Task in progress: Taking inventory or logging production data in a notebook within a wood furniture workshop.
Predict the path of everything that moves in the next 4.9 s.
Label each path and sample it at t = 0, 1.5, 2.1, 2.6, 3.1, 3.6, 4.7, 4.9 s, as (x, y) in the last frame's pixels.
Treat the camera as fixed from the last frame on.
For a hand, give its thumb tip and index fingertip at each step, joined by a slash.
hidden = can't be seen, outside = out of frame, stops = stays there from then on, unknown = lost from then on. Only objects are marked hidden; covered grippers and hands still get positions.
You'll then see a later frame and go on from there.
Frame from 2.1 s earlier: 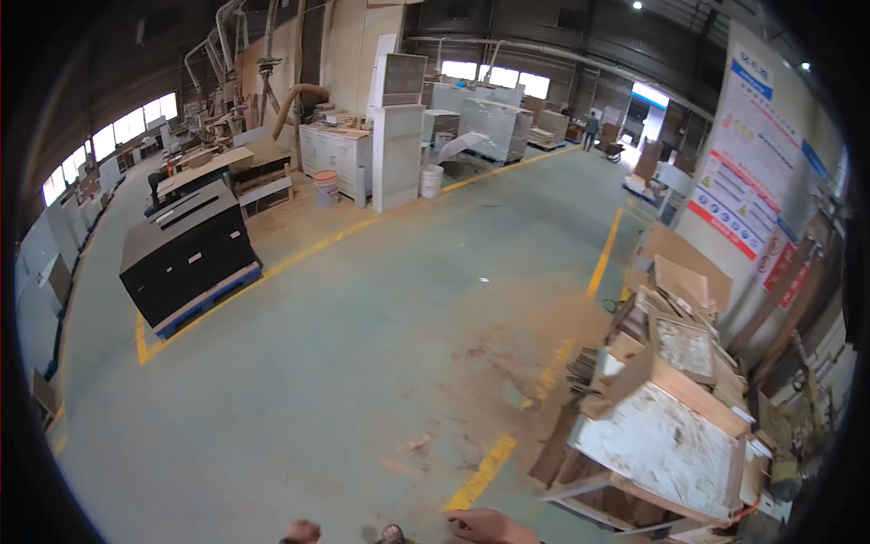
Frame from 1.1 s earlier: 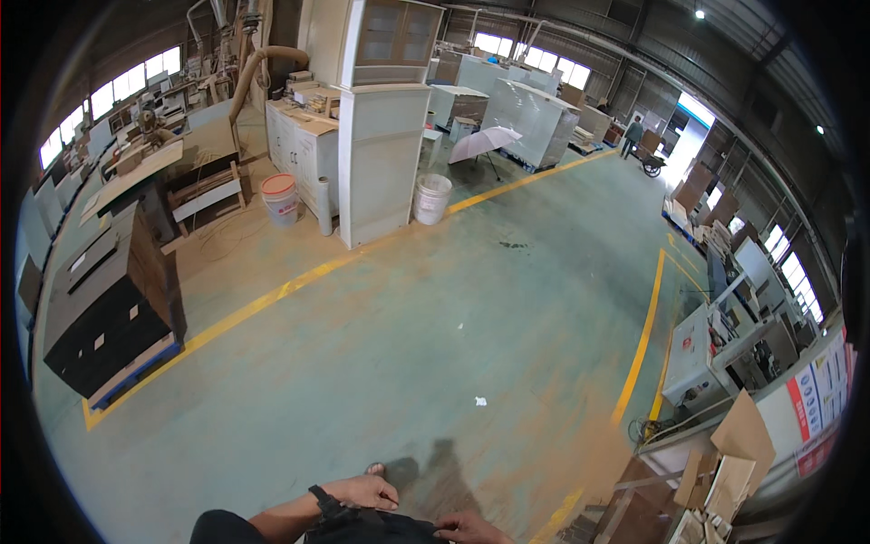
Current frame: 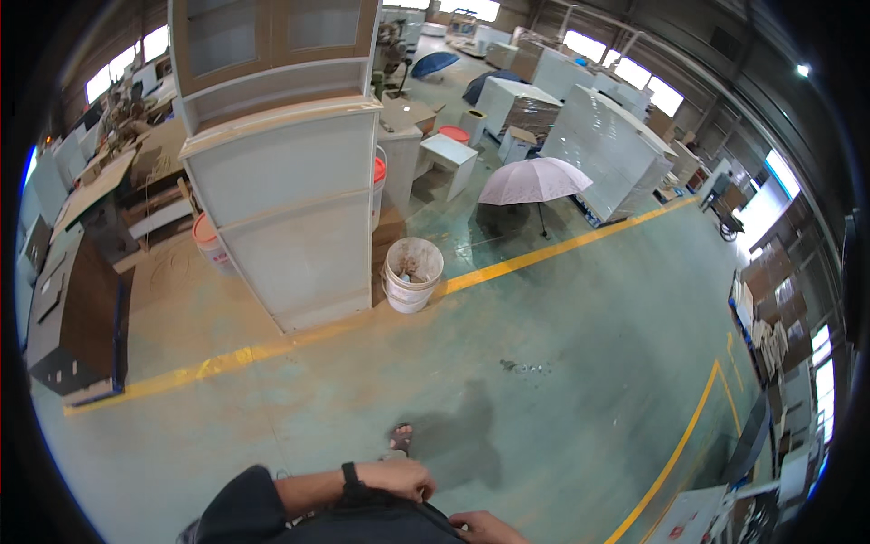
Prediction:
red plastic bucket lid: (379, 169) (379, 169) (379, 169) (354, 193) (358, 163) (411, 130) stops
white notebook with rolled-back pages: hidden hidden hidden hidden hidden (351, 164) (348, 190) (349, 181)
left hand: (417, 504)/(421, 498) (477, 210)/(474, 211) (389, 203)/(386, 213) (368, 154)/(359, 165) (371, 195)/(364, 202) (374, 183)/(364, 186) (347, 211)/(342, 213) (347, 199)/(340, 203)
right hand: (453, 533)/(449, 527) (498, 182)/(490, 184) (406, 157)/(400, 159) (375, 183)/(375, 181) (374, 155)/(372, 155) (421, 110)/(415, 110) (369, 177)/(354, 171) (357, 182)/(350, 184)

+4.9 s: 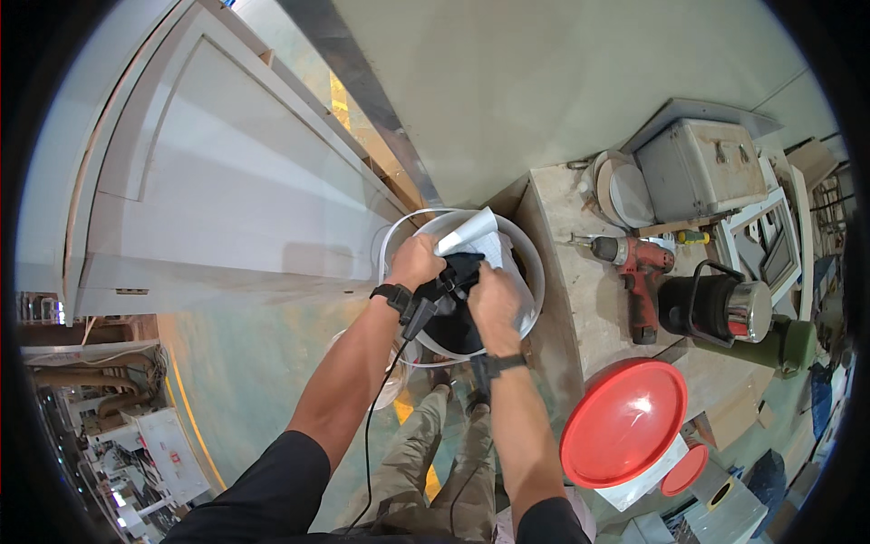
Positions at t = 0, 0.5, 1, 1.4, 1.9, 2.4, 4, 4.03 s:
black baseball cap: (454, 306) (591, 381) (622, 411) (622, 415) (622, 415) hidden hidden hidden
white notebook with rolled-back pages: (487, 264) (466, 285) (453, 273) (344, 484) (385, 417) (310, 440) (138, 245) (137, 239)
left hand: (439, 262)/(436, 249) (428, 258)/(429, 246) (382, 288)/(393, 266) (281, 462)/(295, 417) (350, 421)/(365, 404) (296, 451)/(305, 440) (138, 265)/(145, 259) (138, 258)/(144, 252)
right hand: (481, 284)/(483, 268) (628, 421)/(637, 411) (634, 430)/(675, 393) (412, 487)/(399, 450) (425, 378)/(423, 367) (506, 292)/(507, 289) (147, 199)/(154, 167) (147, 195)/(153, 165)

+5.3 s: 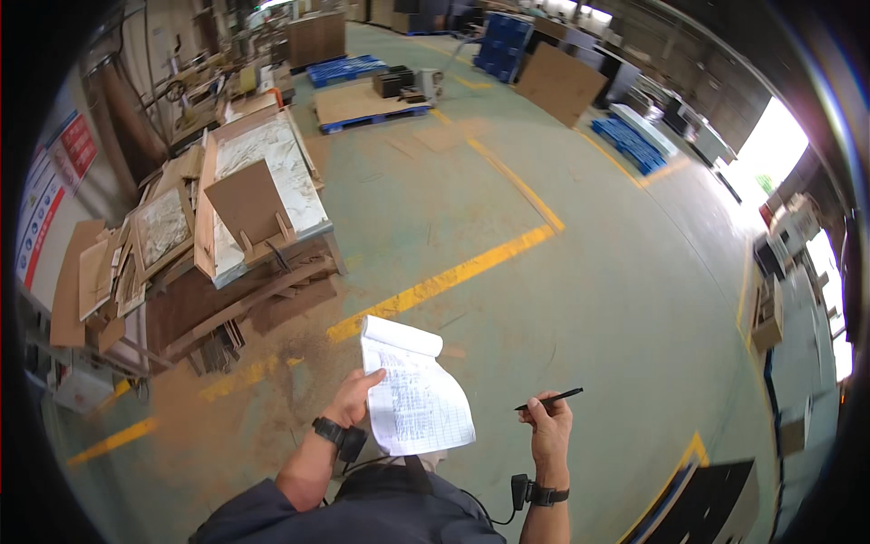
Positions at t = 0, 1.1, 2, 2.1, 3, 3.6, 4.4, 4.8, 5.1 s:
white notebook with rolled-back pages: (413, 389) (433, 138) (372, 69) (369, 68) (340, 44) (325, 44) (285, 48) (273, 54) (269, 52)
black pen: (551, 400) (493, 112) (403, 53) (398, 54) (356, 38) (342, 34) (296, 40) (280, 48) (276, 47)
left hand: (387, 367)/(398, 365) (420, 136)/(422, 138) (363, 69)/(365, 73) (360, 68)/(362, 71) (331, 41)/(334, 44) (317, 43)/(319, 45) (276, 49)/(276, 51) (266, 56)/(267, 58) (263, 52)/(262, 54)
right hand: (534, 400)/(538, 400) (489, 113)/(489, 117) (400, 53)/(399, 58) (395, 53)/(394, 58) (353, 36)/(350, 43) (336, 37)/(336, 39) (292, 42)/(291, 44) (278, 49)/(276, 52) (274, 48)/(272, 51)

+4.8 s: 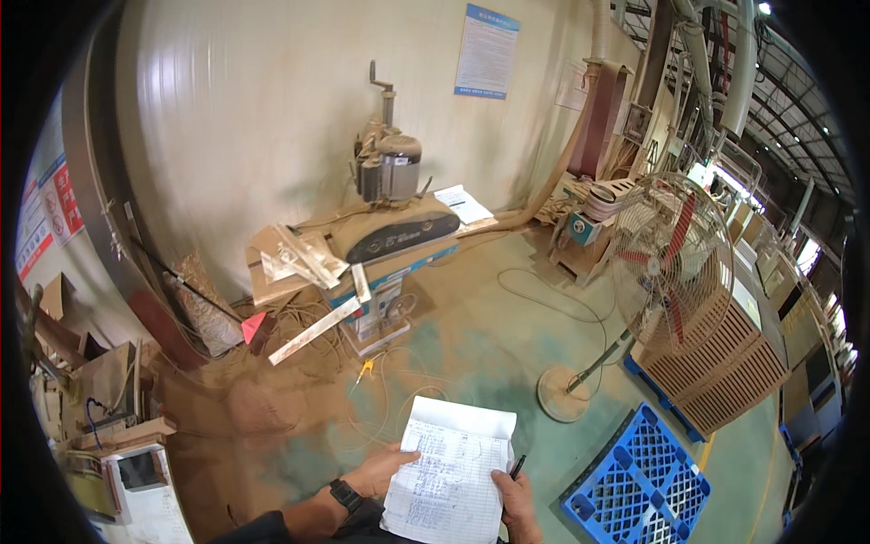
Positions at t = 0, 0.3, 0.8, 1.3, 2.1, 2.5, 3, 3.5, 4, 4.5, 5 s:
white notebook with rolled-back pages: (451, 473) (488, 428) (515, 330) (505, 289) (514, 250) (507, 235) (496, 231) (499, 223) (495, 230) (489, 240) (482, 240)
black pen: (517, 469) (544, 420) (563, 325) (547, 277) (542, 242) (529, 239) (513, 218) (506, 205) (490, 208) (479, 221) (491, 226)
left hand: (419, 456)/(430, 451) (459, 411)/(465, 406) (492, 319)/(499, 316) (485, 280)/(492, 281) (500, 246)/(500, 248) (495, 231)/(495, 234) (484, 220)/(482, 221) (490, 225)/(487, 225) (498, 242)/(491, 244) (497, 249)/(489, 251) (489, 252)/(481, 254)
right hand: (494, 474)/(489, 463) (528, 424)/(520, 419) (547, 328)/(542, 329) (534, 281)/(528, 283) (536, 241)/(536, 253) (524, 239)/(525, 249) (509, 220)/(512, 229) (504, 211)/(500, 215) (492, 214)/(486, 215) (484, 222)/(477, 222) (493, 225)/(484, 227)

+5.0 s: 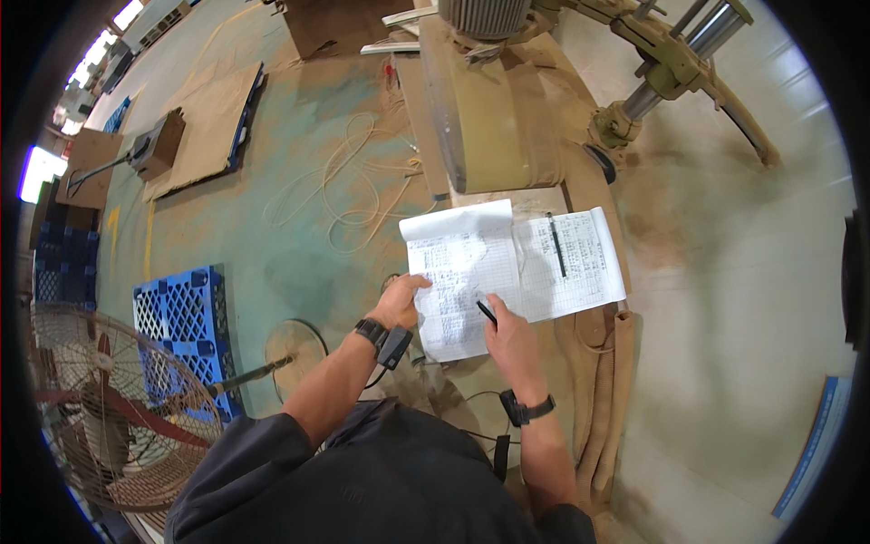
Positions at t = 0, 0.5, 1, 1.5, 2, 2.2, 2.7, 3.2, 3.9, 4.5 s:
white notebook with rolled-back pages: (462, 279) (469, 281) (468, 274) (470, 268) (470, 267) stops
black pen: (488, 314) (489, 300) (555, 334) (505, 329) (511, 312) (510, 316) (507, 327) (539, 336) (530, 335) (531, 335)
left hand: (431, 280)/(443, 272) (435, 322)/(445, 311) (433, 321)/(444, 310) (436, 315)/(447, 302) (439, 340)/(446, 324) (437, 338)/(442, 318) (447, 338)/(451, 315) stops
right hand: (490, 322)/(492, 298) (493, 310)/(491, 283) (541, 331)/(538, 330) (498, 328)/(500, 320) (494, 310)/(489, 316) (501, 307)/(489, 316) (488, 323)/(484, 322) (518, 325)/(513, 319) (533, 332)/(525, 315) (538, 324)/(527, 317)

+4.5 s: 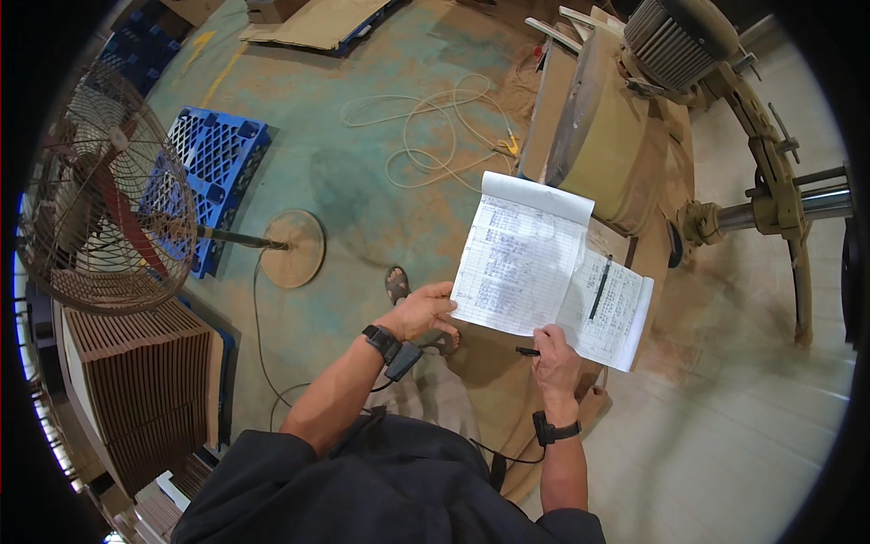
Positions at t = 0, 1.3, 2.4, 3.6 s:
white notebook with rolled-back pages: (521, 254) (522, 255) (519, 257) (504, 270)
black pen: (530, 352) (655, 225) (541, 343) (577, 253)
left hand: (457, 304)/(469, 289) (463, 290)/(473, 288) (457, 303)/(465, 287) (428, 319)/(443, 303)
right hand: (542, 346)/(537, 333) (624, 216)/(624, 222) (519, 320)/(520, 316) (550, 258)/(551, 253)

